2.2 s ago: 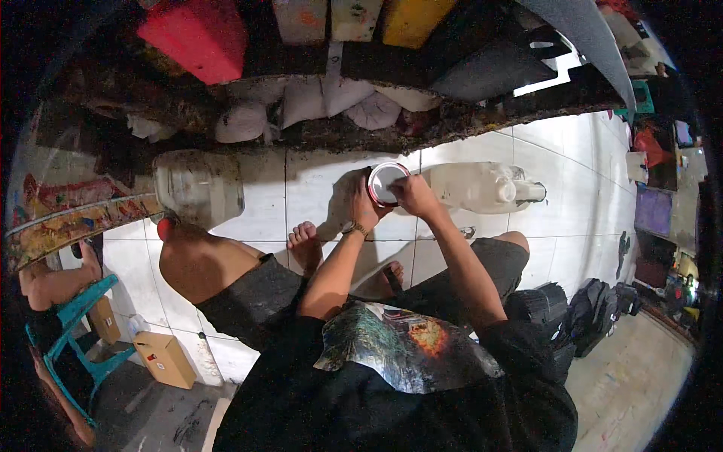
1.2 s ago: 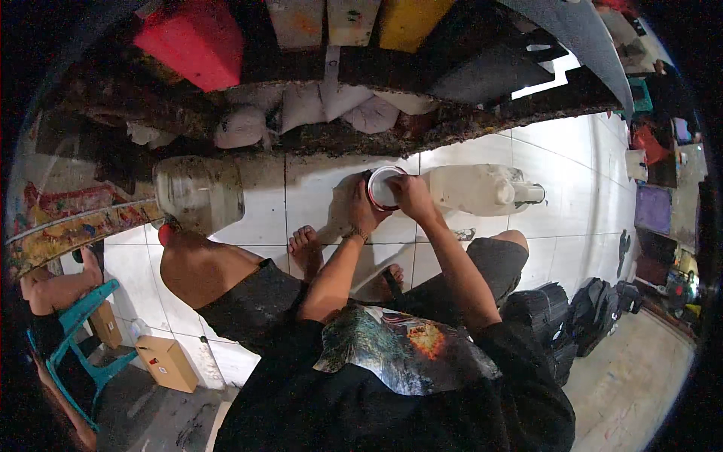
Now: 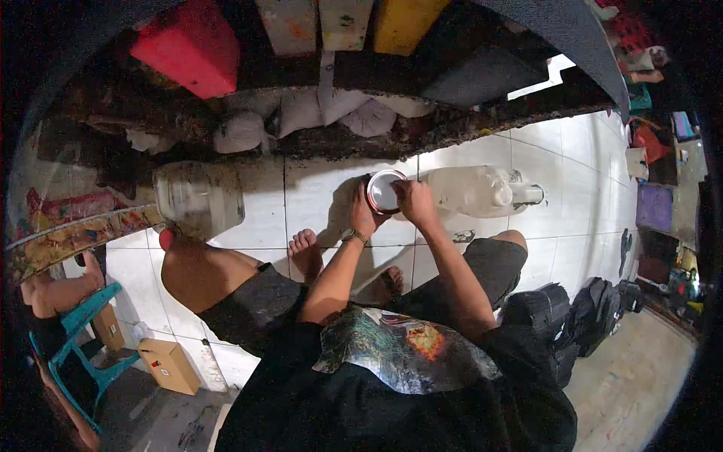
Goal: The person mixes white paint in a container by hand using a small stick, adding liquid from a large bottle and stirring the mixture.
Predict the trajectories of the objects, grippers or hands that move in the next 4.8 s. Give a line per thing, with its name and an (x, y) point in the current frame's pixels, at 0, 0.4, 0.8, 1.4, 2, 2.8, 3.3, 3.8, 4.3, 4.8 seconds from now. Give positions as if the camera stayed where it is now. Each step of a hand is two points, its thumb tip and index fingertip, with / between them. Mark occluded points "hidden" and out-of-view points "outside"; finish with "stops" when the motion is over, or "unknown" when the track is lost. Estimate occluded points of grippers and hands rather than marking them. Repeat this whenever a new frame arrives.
small stirring stick: (394, 185) (395, 193) (388, 193) (387, 193) (386, 194) (405, 193) (400, 183) (397, 188) (380, 191) (390, 189)
left hand: (393, 213)/(362, 180) (391, 214)/(361, 182) (396, 213)/(364, 179) (395, 214)/(367, 178) (392, 214)/(361, 181) (391, 214)/(360, 181) (394, 215)/(364, 181) (389, 213)/(359, 180) (388, 211)/(362, 177) (379, 209)/(353, 178)

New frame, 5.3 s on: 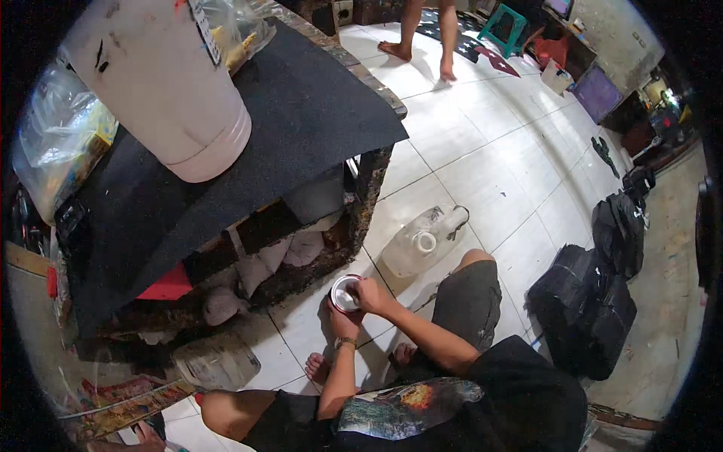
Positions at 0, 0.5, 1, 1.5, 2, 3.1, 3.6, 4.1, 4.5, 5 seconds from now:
small stirring stick: (350, 293) (351, 291) (358, 283) (355, 284) (359, 286) (359, 280) (362, 289) (360, 290) (349, 284) (349, 284)
large translucent plastic jug with handle: (421, 242) (421, 242) (421, 242) (421, 242) (421, 242) (421, 242) (421, 242) (421, 242) (421, 242) (411, 276)
left hand: (365, 305)/(331, 291) (355, 303)/(333, 293) (367, 304)/(333, 291) (366, 305)/(328, 289) (365, 305)/(333, 290) (366, 303)/(333, 290) (367, 302)/(329, 288) (368, 302)/(337, 286) (341, 301)/(327, 278) (419, 309)/(387, 286)
right hand: (351, 297)/(352, 295) (352, 295)/(357, 293) (357, 288)/(361, 288) (355, 290)/(357, 289) (353, 289)/(359, 287) (355, 284)/(362, 285) (360, 293)/(361, 292) (360, 293)/(365, 284) (455, 234)/(439, 207) (408, 278)/(402, 260)

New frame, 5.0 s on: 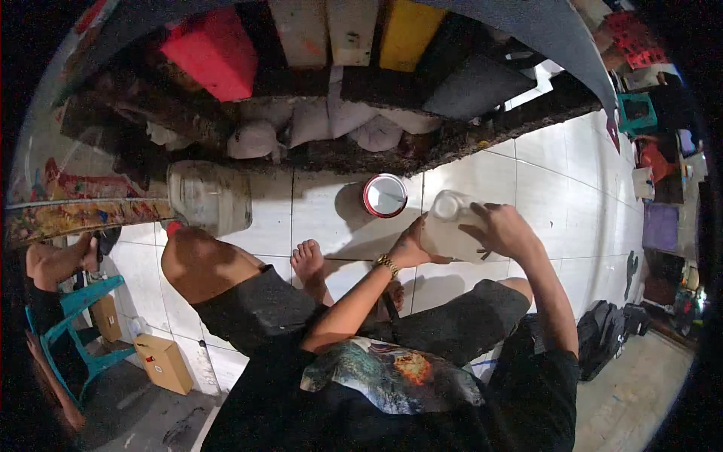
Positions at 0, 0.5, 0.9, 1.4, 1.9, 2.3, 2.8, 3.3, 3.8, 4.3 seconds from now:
large translucent plastic jug with handle: (458, 229) (442, 246) (442, 249) (443, 249) (446, 249) (446, 249) (454, 231) (469, 209) stops
left hand: (443, 263)/(428, 222) (429, 272)/(424, 242) (431, 268)/(428, 248) (432, 265)/(432, 245) (433, 260)/(430, 257) (432, 264)/(430, 255) (395, 257)/(387, 231) (391, 221)/(359, 187) (394, 211)/(371, 182) (393, 218)/(365, 187)
right hand: (468, 229)/(472, 210) (413, 224)/(426, 214) (402, 218)/(416, 200) (404, 215)/(416, 198) (407, 215)/(413, 197) (404, 217)/(412, 198) (458, 222)/(468, 213) (499, 221)/(513, 208) (398, 195)/(411, 202) (380, 189)/(382, 189)

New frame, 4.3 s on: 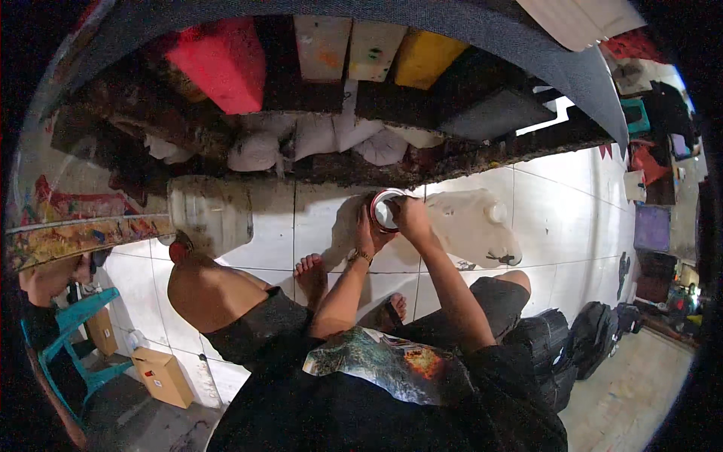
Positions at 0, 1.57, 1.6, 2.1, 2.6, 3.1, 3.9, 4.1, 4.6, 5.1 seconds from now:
small stirring stick: (392, 206) (410, 211) (409, 206) (398, 213) (404, 205) (405, 216) (396, 211) (407, 206) (408, 211) (403, 216)
left hand: (397, 232)/(369, 200) (397, 220)/(381, 196) (398, 221)/(381, 196) (403, 229)/(380, 201) (403, 227)/(385, 199) (403, 227)/(381, 199) stops
right hand: (388, 204)/(389, 204) (406, 220)/(403, 219) (404, 218)/(402, 216) (400, 217)/(396, 213) (403, 218)/(401, 213) (404, 215)/(403, 213) (402, 213)/(403, 216) (403, 212)/(404, 212) (407, 219)/(405, 214) (402, 214)/(402, 214)

